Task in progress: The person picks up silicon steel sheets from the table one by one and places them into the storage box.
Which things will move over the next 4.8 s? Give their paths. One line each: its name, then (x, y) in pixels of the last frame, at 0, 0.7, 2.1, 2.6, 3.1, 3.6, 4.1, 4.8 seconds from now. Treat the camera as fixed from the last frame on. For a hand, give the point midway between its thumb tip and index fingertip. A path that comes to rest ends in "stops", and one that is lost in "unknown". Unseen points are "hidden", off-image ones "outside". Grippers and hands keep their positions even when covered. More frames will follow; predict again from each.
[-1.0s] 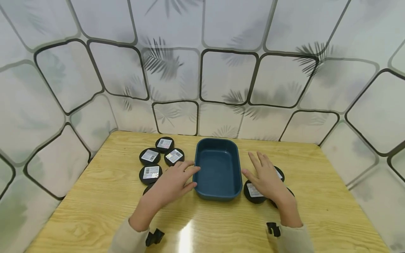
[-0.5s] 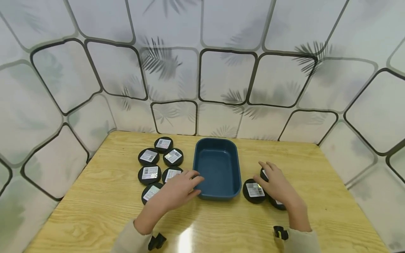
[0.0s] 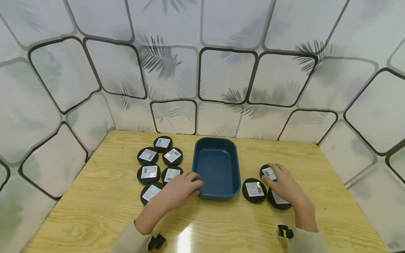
right hand: (264, 170) (268, 171) (275, 177) (276, 179) (276, 184) (275, 192) stops

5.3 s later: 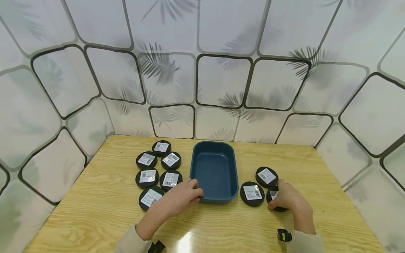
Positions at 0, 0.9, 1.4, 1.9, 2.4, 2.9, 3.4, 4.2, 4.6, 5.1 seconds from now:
black round disc with white label: (278, 199) (279, 196) (277, 192) (275, 189) (270, 187) (259, 186) (249, 185) (238, 184) (233, 183) (227, 181)
right hand: (273, 195) (275, 194) (273, 188) (270, 185) (265, 184) (254, 184) (244, 181) (233, 181) (228, 180) (222, 178)

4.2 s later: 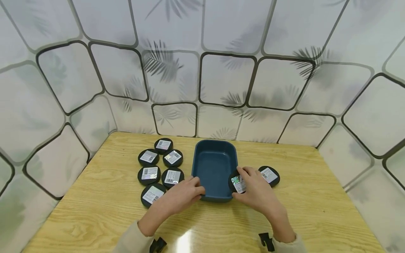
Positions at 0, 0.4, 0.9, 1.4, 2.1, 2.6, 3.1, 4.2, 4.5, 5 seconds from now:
black round disc with white label: (240, 183) (235, 182) (229, 180) (223, 176) (214, 176) (209, 178) (206, 180) (206, 182) stops
right hand: (235, 180) (230, 178) (224, 176) (218, 174) (209, 174) (205, 176) (202, 179) (202, 182) (202, 181) (204, 178)

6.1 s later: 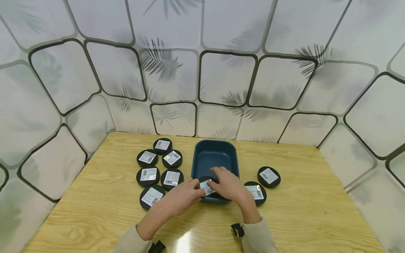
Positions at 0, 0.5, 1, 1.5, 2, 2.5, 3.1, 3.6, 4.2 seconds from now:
right hand: (209, 176) (211, 171) (215, 169) (222, 167) (228, 167) (238, 166) (242, 175) (242, 180) (243, 184)

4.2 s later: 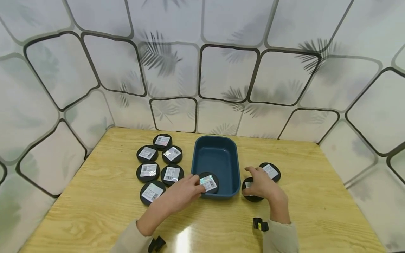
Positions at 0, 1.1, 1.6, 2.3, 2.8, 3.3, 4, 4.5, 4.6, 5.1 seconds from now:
black round disc with white label: (254, 190) (254, 190) (254, 190) (254, 188) (253, 186) (253, 184) (253, 182) stops

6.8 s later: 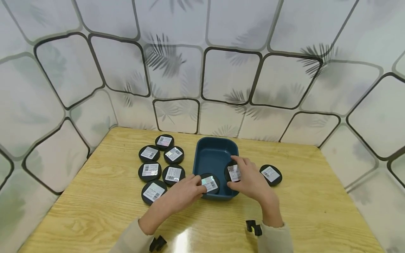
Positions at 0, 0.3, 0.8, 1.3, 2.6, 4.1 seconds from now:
black round disc with white label: (235, 174) (230, 173) (218, 176) (217, 178) (215, 180) (211, 180)
right hand: (229, 169) (223, 169) (212, 174) (211, 176) (210, 175) (207, 175)

